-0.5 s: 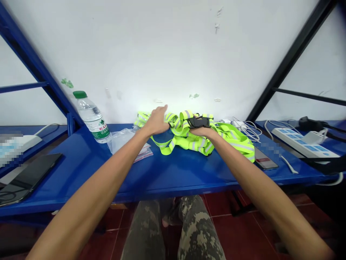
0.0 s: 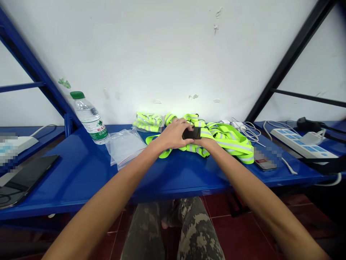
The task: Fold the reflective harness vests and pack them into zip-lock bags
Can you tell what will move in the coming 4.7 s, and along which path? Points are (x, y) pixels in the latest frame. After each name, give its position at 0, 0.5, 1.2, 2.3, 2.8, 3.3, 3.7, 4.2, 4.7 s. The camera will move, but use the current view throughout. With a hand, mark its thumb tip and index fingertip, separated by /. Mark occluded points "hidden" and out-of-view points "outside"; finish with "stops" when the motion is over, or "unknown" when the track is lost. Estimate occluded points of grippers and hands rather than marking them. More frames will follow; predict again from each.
neon yellow reflective harness vest: (184, 137) (182, 138) (186, 135) (180, 125) (171, 118) (177, 124) (182, 128) (180, 124) (177, 129)
left hand: (193, 141)/(192, 132) (184, 137)/(183, 132) (174, 134)/(177, 119) (158, 94)/(159, 90) (162, 68)/(165, 77) (180, 123)/(182, 105) (190, 97)/(186, 89) (171, 97)/(178, 81) (170, 100)/(180, 91)

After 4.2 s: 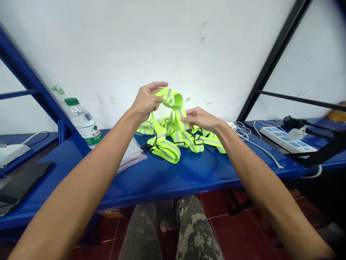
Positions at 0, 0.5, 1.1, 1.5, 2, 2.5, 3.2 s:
neon yellow reflective harness vest: (172, 126) (169, 131) (167, 128) (170, 130) (174, 128) (176, 130) (179, 117)
left hand: (163, 101)/(169, 87) (162, 104)/(171, 96) (161, 90)/(163, 79) (161, 95)/(165, 87) (157, 104)/(160, 101) (153, 99)/(157, 94) (175, 108)/(173, 98)
right hand: (181, 122)/(183, 126) (179, 134)/(171, 118) (171, 130)/(176, 130) (178, 123)/(173, 104) (190, 104)/(198, 100) (196, 112)/(198, 104) (185, 81)/(193, 84)

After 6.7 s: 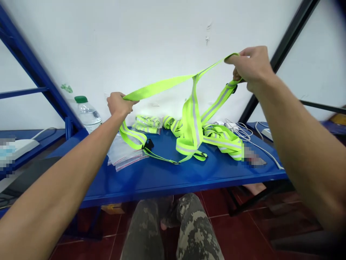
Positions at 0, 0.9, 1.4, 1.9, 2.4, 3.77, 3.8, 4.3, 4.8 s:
neon yellow reflective harness vest: (189, 119) (186, 131) (183, 133) (181, 135) (172, 121) (178, 126) (178, 125) (187, 123) (170, 124)

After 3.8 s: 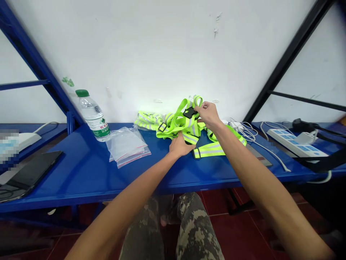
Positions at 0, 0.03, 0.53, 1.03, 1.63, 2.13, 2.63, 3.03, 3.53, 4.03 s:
neon yellow reflective harness vest: (181, 123) (181, 123) (190, 120) (173, 121) (179, 124) (175, 131) (173, 130) (172, 129) (173, 128) (174, 133)
left hand: (196, 145)/(184, 133) (197, 145)/(184, 133) (182, 126)/(182, 121) unknown
right hand: (194, 108)/(201, 109) (194, 108)/(201, 108) (207, 105)/(213, 103) (223, 89)/(224, 86) (226, 85)/(234, 73) (180, 123)/(184, 113) (178, 129)/(181, 114) (184, 119)/(185, 117) (195, 113)/(194, 116) (177, 127)/(173, 132)

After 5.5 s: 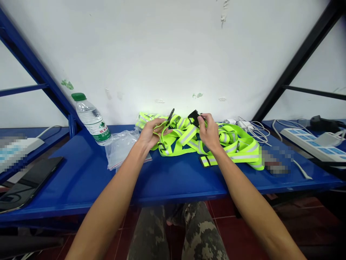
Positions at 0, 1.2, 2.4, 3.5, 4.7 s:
neon yellow reflective harness vest: (180, 136) (179, 137) (179, 139) (183, 130) (186, 132)
left hand: (165, 122)/(158, 124) (173, 126)/(171, 126) (173, 138)/(172, 126) (150, 112)/(149, 110) (146, 108)/(154, 104)
right hand: (200, 117)/(199, 117) (190, 128)/(187, 125) (194, 132)/(187, 127) (237, 105)/(237, 98) (240, 99)/(246, 100)

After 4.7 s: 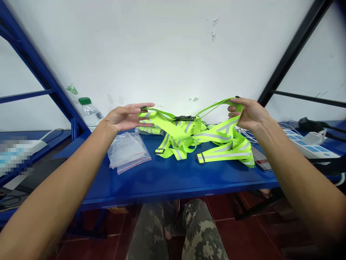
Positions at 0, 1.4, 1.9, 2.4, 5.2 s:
neon yellow reflective harness vest: (183, 132) (179, 130) (178, 132) (179, 134) (181, 140)
left hand: (146, 111)/(153, 107) (149, 126)/(147, 125) (144, 128)/(149, 124) unknown
right hand: (229, 102)/(234, 103) (224, 118)/(224, 113) (221, 128)/(218, 124) (222, 122)/(225, 119) unknown

